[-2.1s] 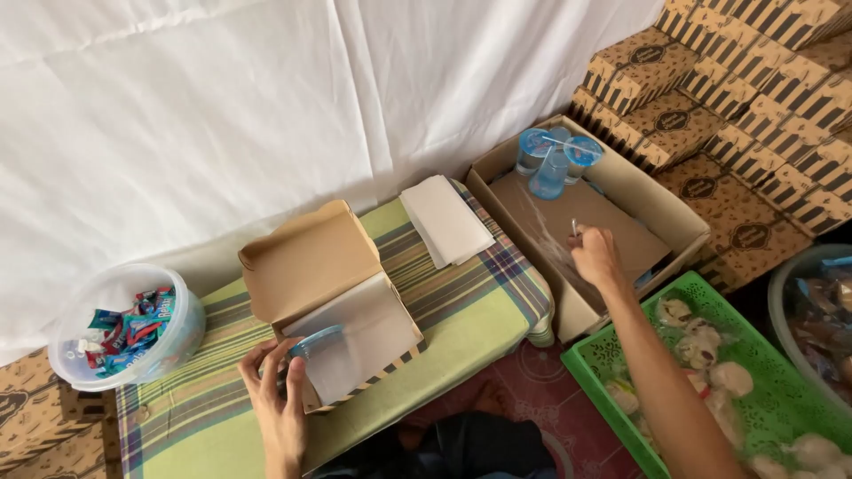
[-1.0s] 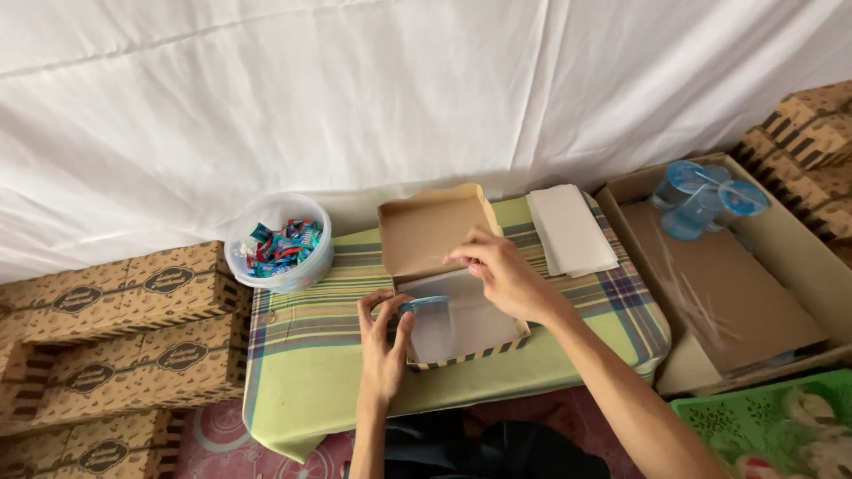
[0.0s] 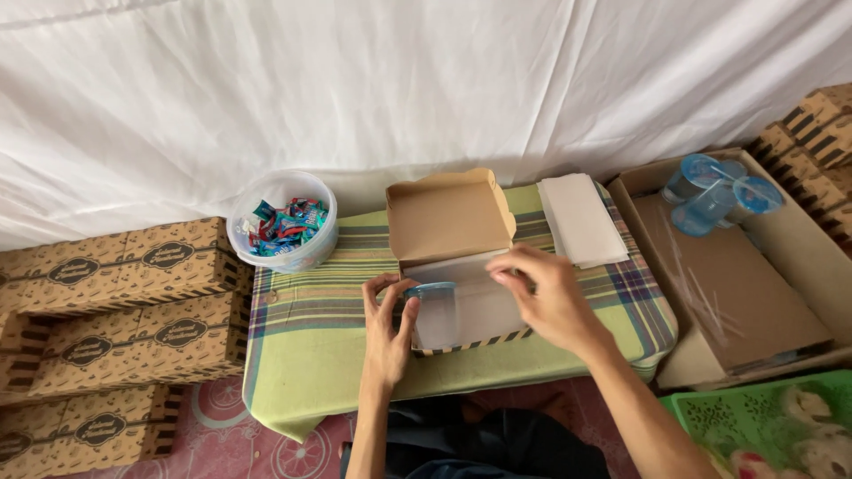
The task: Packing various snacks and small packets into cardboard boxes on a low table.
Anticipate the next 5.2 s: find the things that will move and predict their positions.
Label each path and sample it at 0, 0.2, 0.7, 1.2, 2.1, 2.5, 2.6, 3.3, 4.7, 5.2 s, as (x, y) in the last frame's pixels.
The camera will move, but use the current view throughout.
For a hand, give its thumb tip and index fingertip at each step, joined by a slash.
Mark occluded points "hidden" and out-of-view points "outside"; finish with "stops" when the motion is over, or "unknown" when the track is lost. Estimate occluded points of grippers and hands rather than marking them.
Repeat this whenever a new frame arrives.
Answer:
wrapped green and white steamed cake: (725, 470) (725, 470) (725, 470) (720, 463) (791, 413) (672, 366) (648, 370) (580, 372) (540, 355) (557, 334)
left hand: (415, 299)/(422, 287) (415, 301)/(420, 288) (413, 301)/(413, 286) (403, 298)/(406, 288) (404, 302)/(409, 283) (458, 388)/(457, 379) (532, 398)/(536, 377) (564, 382)/(569, 351) (519, 334)/(512, 338) (537, 364)/(520, 337)
right hand: (498, 271)/(485, 274) (559, 271)/(552, 277) (746, 355)/(747, 348) (708, 461)/(707, 430) (758, 441)/(778, 371) (657, 399)/(687, 338) (642, 401)/(657, 339) (610, 358)/(624, 322) (544, 392)/(562, 317) (560, 371)/(588, 312)

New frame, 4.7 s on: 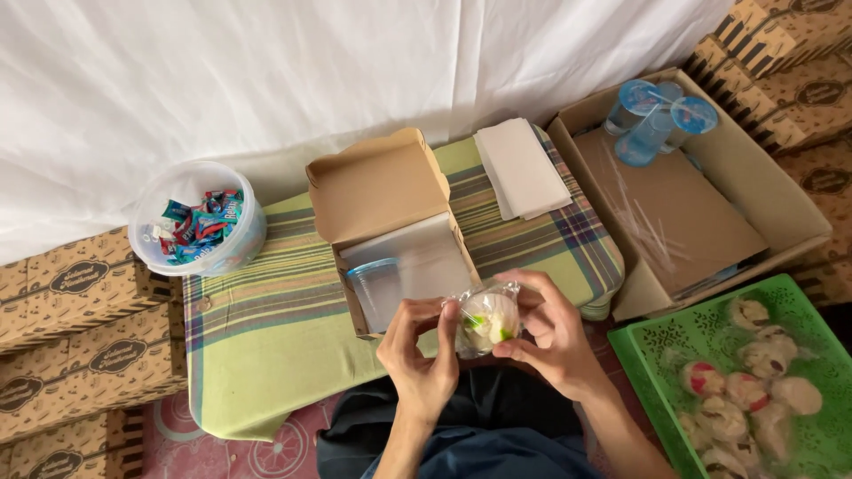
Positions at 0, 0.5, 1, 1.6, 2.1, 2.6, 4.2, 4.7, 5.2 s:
wrapped green and white steamed cake: (487, 321) (502, 296) (480, 326) (455, 308) (433, 278) (438, 292) stops
left hand: (457, 307)/(452, 312) (480, 333)/(460, 309) (446, 328)/(448, 318) (400, 313)/(414, 290) (379, 279)/(408, 269) (384, 282)/(402, 282) (378, 277)/(384, 280) unknown
right hand: (491, 358)/(501, 280) (505, 334)/(526, 270) (510, 307)/(506, 296) (488, 321)/(487, 265) (440, 280)/(441, 232) (446, 266)/(449, 270) outside outside outside

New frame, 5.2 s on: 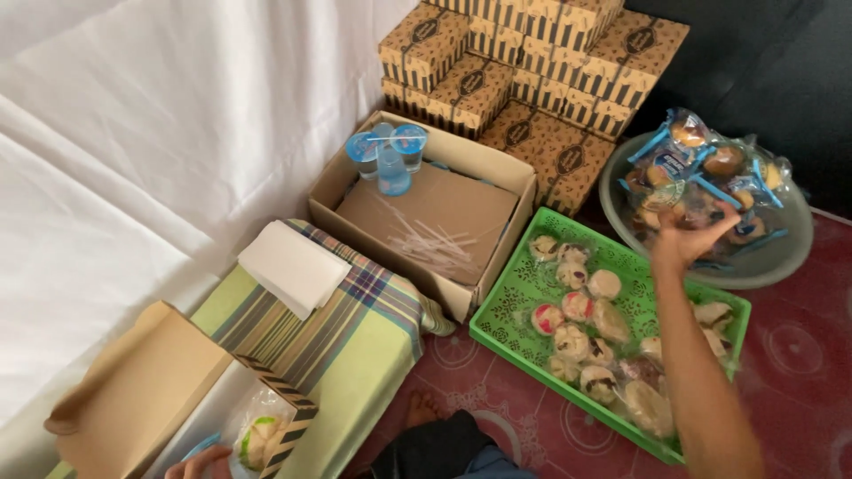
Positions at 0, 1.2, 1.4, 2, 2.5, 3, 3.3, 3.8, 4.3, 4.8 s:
golden bun in green-labelled wrapper: (662, 206) (326, 299) (301, 318) (206, 406) (231, 394) (232, 405) (236, 411) (241, 405) (234, 411) (234, 411)
left hand: (222, 454)/(222, 456) (203, 478)/(184, 461) (211, 473)/(202, 451) (216, 475)/(216, 458) outside/(199, 463) outside/(190, 463) outside/(130, 459) outside outside/(147, 472) outside/(131, 473)
right hand: (674, 215)/(717, 198) (321, 324)/(333, 277) (289, 354)/(299, 289) (180, 436)/(162, 411) (218, 411)/(181, 406) (225, 411)/(196, 423) (215, 421)/(213, 421) (211, 399)/(203, 404) (201, 414)/(189, 409) (311, 281)/(298, 277)

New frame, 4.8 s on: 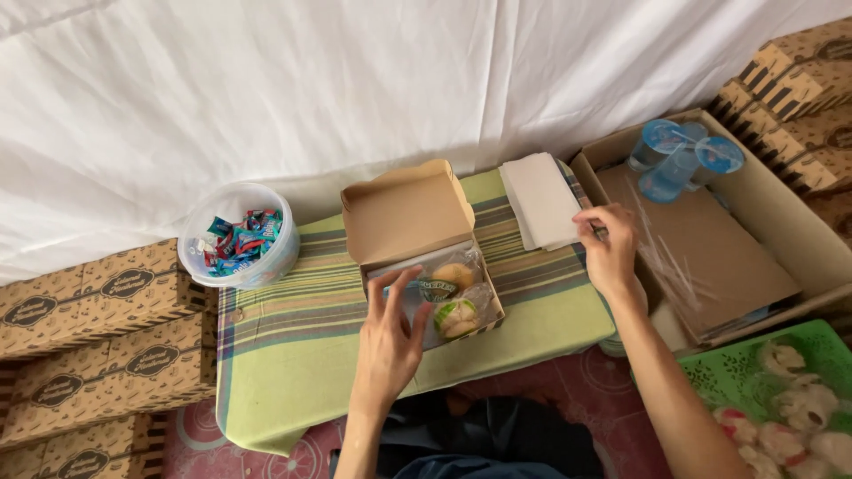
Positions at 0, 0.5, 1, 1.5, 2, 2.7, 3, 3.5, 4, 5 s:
blue Relaxa candy packet: hidden hidden hidden hidden (234, 222) (373, 271) (383, 295) (387, 315) (388, 306) (389, 302)
left hand: (427, 309)/(417, 269) (431, 262)/(413, 239) (416, 286)/(402, 230) (260, 247)/(267, 219) (247, 217)/(244, 217) (361, 280)/(364, 271) (374, 317)/(373, 299) (392, 334)/(378, 321) (390, 317)/(379, 300) (398, 308)/(397, 292)
right hand: (579, 231)/(574, 220) (569, 234)/(566, 230) (563, 238)/(562, 233) stops

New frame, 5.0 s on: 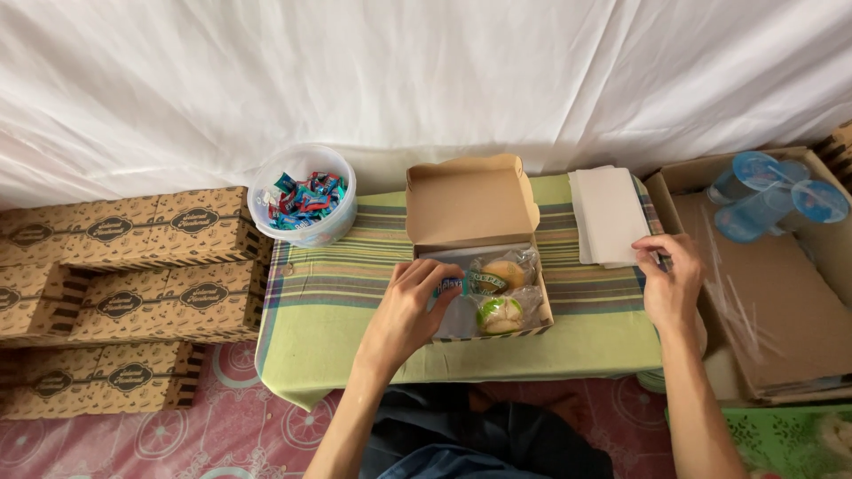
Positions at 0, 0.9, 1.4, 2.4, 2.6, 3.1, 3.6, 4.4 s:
printed cardboard snack box: (477, 251) (476, 253) (486, 287) stops
left hand: (457, 292)/(460, 276) (416, 232)/(401, 206) (409, 284)/(419, 255) (440, 341)/(431, 309) (440, 340)/(430, 310) (424, 335)/(427, 303) (422, 337)/(425, 308) (420, 339)/(427, 311)
right hand: (639, 259)/(635, 249) (636, 260)/(635, 249) (639, 261)/(637, 249) (546, 329)/(556, 294) (547, 329)/(551, 298) stops

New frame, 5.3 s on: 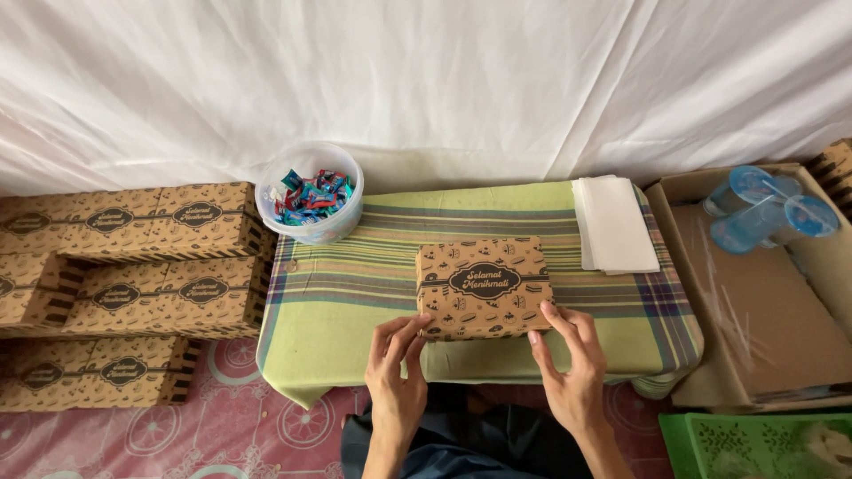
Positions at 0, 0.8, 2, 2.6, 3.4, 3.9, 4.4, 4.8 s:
printed cardboard snack box: (485, 287) (483, 286) (485, 287) (487, 285) (488, 270) (488, 273) stops
left hand: (419, 341)/(427, 316) (478, 272)/(465, 242) (435, 306)/(427, 265) (463, 338)/(446, 289) (416, 212)/(424, 174) (421, 218)/(430, 181) (420, 221)/(429, 185) (423, 242)/(432, 202)
right hand: (530, 338)/(542, 304) (488, 287)/(485, 254) (528, 288)/(538, 243) (569, 303)/(560, 255) (561, 301)/(552, 265) (483, 292)/(482, 257) (460, 295)/(451, 265) (470, 299)/(463, 278)

